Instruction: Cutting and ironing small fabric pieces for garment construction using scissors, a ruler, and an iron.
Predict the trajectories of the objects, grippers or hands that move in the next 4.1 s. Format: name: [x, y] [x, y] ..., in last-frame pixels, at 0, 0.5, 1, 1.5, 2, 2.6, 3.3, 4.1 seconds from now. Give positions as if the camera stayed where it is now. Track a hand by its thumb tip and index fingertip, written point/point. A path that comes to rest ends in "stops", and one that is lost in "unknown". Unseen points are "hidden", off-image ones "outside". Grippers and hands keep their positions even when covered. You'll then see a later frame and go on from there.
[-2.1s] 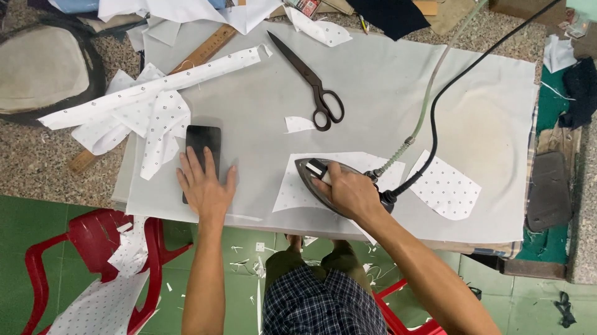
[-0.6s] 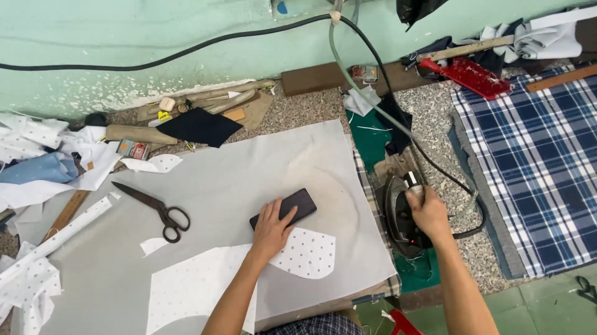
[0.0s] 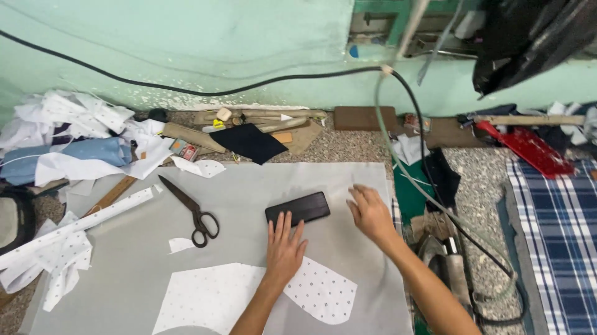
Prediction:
blue tailor's chalk: [354, 51] [325, 113] [299, 171] [273, 227] [223, 274] [237, 292] [284, 284] [274, 302]
wooden ruler: [91, 212] [91, 212] [91, 212] [91, 212] [96, 217] [80, 158] outside outside
left hand: [304, 239]/[302, 221] [235, 289]/[226, 278] [240, 283]/[231, 270] [191, 270]/[179, 259] [124, 204]/[113, 195] [84, 162]/[81, 158] outside outside
right hand: [350, 201]/[351, 189] [353, 73]/[361, 57] [362, 64]/[367, 75] [278, 225]/[278, 225] [232, 269]/[235, 275] [246, 288]/[250, 289] [289, 289]/[290, 286] [282, 306]/[282, 298]

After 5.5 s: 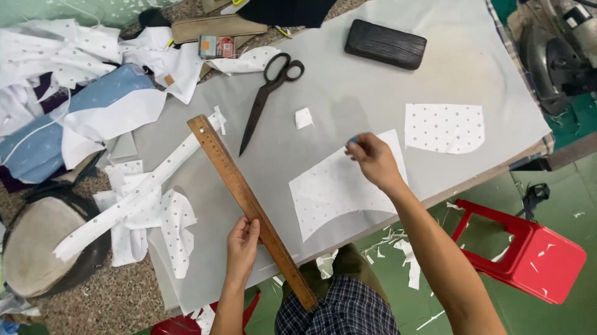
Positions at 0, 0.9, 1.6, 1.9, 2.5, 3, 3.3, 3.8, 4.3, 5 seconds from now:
blue tailor's chalk: [354, 140] [349, 199] [341, 186] [340, 184] [337, 180] [382, 212] [398, 193] [384, 173] [382, 169] [411, 169]
wooden ruler: [253, 212] [324, 208] [325, 207] [325, 205] [325, 205] [334, 198] [354, 202] [356, 202] [355, 202] [271, 183]
left hand: [256, 219]/[261, 225] [321, 204]/[317, 212] [325, 205]/[318, 209] [325, 205]/[318, 209] [325, 206]/[317, 208] [330, 203]/[324, 212] [351, 203]/[343, 211] [353, 203]/[344, 209] [354, 203]/[345, 207] [269, 183]/[265, 182]
right hand: [350, 145]/[350, 147] [348, 207]/[352, 192] [342, 193]/[343, 182] [341, 192]/[342, 180] [338, 187]/[338, 177] [380, 222]/[380, 209] [396, 203]/[398, 191] [383, 182]/[385, 172] [381, 177]/[382, 168] [413, 178]/[415, 167]

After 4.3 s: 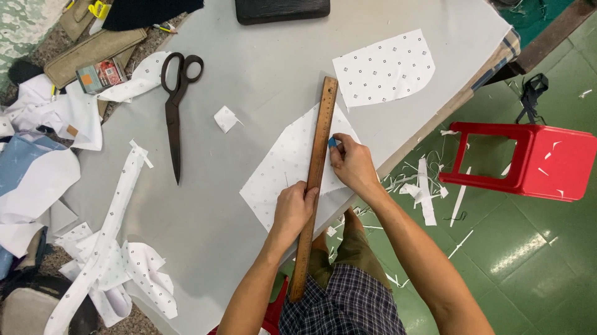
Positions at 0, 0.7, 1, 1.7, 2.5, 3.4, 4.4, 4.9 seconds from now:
blue tailor's chalk: [332, 142] [357, 134] [310, 95] [306, 90] stops
wooden ruler: [312, 189] [215, 203] [205, 242] [196, 248] stops
large black scissors: [173, 104] [173, 104] [173, 104] [179, 106] [436, 140] [426, 156] [409, 152] [389, 151]
large white patterned fabric piece with curved edge: [297, 161] [297, 161] [297, 161] [297, 161] [297, 161] [301, 173] [294, 173] [292, 172]
left hand: [314, 188]/[309, 193] [214, 202]/[214, 200] [205, 237]/[197, 232] [262, 223]/[242, 236] [287, 204]/[259, 214] [328, 167]/[298, 164] stops
right hand: [335, 151]/[334, 139] [364, 143]/[364, 129] [320, 99]/[315, 90] [200, 78]/[178, 85] [470, 155]/[462, 153] [460, 164]/[441, 166] [443, 170]/[444, 169] [427, 166]/[420, 166]

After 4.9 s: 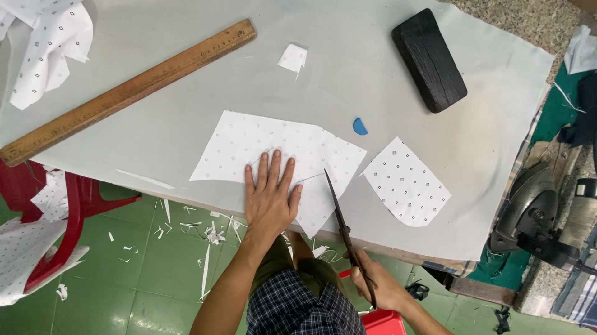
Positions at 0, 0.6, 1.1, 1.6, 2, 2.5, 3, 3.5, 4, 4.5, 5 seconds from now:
large black scissors: [344, 230] [344, 225] [340, 214] [335, 198] [330, 183] [370, 244] [338, 275] [326, 264] [323, 263] [324, 262] [317, 244]
large white patterned fabric piece with curved edge: [285, 156] [283, 156] [283, 155] [281, 153] [281, 153] [271, 155] stops
left hand: [301, 185]/[292, 157] [301, 185]/[292, 157] [302, 186]/[292, 157] [301, 185]/[287, 155] [301, 185]/[286, 155] [291, 181]/[279, 154] [288, 201]/[270, 173] stops
right hand: [352, 271]/[342, 261] [352, 264]/[342, 252] [345, 251]/[339, 249] [339, 236]/[337, 238] [337, 221]/[333, 221] [374, 285]/[365, 274] [349, 313]/[341, 295] [333, 304]/[328, 277] [330, 302]/[327, 276] [329, 302]/[321, 298] [323, 284]/[315, 275]

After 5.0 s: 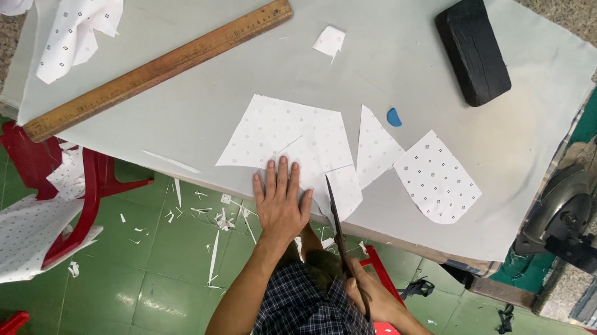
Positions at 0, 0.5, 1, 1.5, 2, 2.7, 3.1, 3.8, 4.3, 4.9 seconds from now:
large black scissors: [340, 238] [338, 228] [336, 220] [330, 199] [325, 179] [377, 210] [330, 246] [260, 225] [277, 200] [339, 240]
large white patterned fabric piece with curved edge: [295, 144] [293, 146] [293, 146] [289, 146] [283, 145] [197, 124] [179, 119] stops
white fabric strip with chalk line: hidden hidden hidden hidden hidden [334, 164] [312, 141] [295, 133] [294, 132] [302, 142]
left hand: [311, 191]/[296, 162] [312, 191]/[293, 161] [311, 189]/[290, 157] [302, 162]/[289, 127] [300, 162]/[284, 127] [241, 126]/[201, 94] [289, 155]/[292, 109] [276, 166]/[295, 133] [275, 167]/[298, 141] [297, 142]/[289, 138]
right hand: [345, 279]/[335, 270] [345, 267]/[334, 258] [341, 257]/[328, 252] [333, 238]/[325, 239] [327, 215]/[324, 221] [384, 256]/[360, 237] [314, 282]/[303, 262] [234, 256]/[241, 234] [248, 223]/[242, 214] [306, 260]/[305, 249]

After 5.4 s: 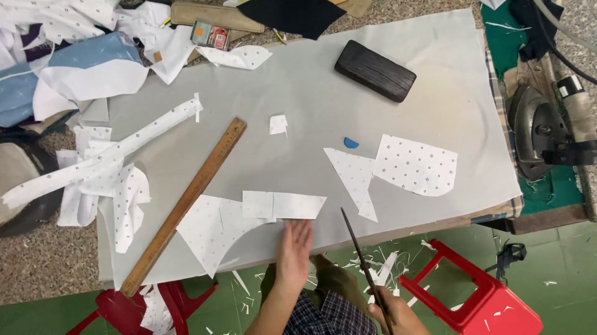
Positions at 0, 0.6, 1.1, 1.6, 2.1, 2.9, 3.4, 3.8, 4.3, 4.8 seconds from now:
large black scissors: [365, 266] [318, 253] [371, 250] [357, 239] [302, 280] [278, 264] [354, 262] [362, 203] [385, 229] [332, 245]
large white patterned fabric piece with curved edge: [215, 228] [215, 228] [215, 228] [227, 224] [248, 218] [242, 220] [241, 218] [231, 224] [268, 215] [267, 217]
white fabric strip with chalk line: [283, 206] [280, 202] [314, 162] stops
left hand: [286, 226]/[294, 221] [299, 232]/[289, 204] [339, 192]/[326, 163] [294, 228]/[258, 211] [252, 238]/[243, 210] [239, 243]/[232, 213] [241, 242]/[229, 212] [293, 223]/[260, 211] [299, 262]/[298, 256] [287, 235]/[293, 233]
right hand: [367, 304]/[365, 297] [317, 288]/[308, 278] [357, 281]/[353, 271] [353, 274]/[354, 266] [309, 312]/[304, 309] [271, 302]/[269, 292] [329, 289]/[336, 280] [375, 240]/[374, 227] [414, 244]/[409, 241] [355, 259]/[352, 261]

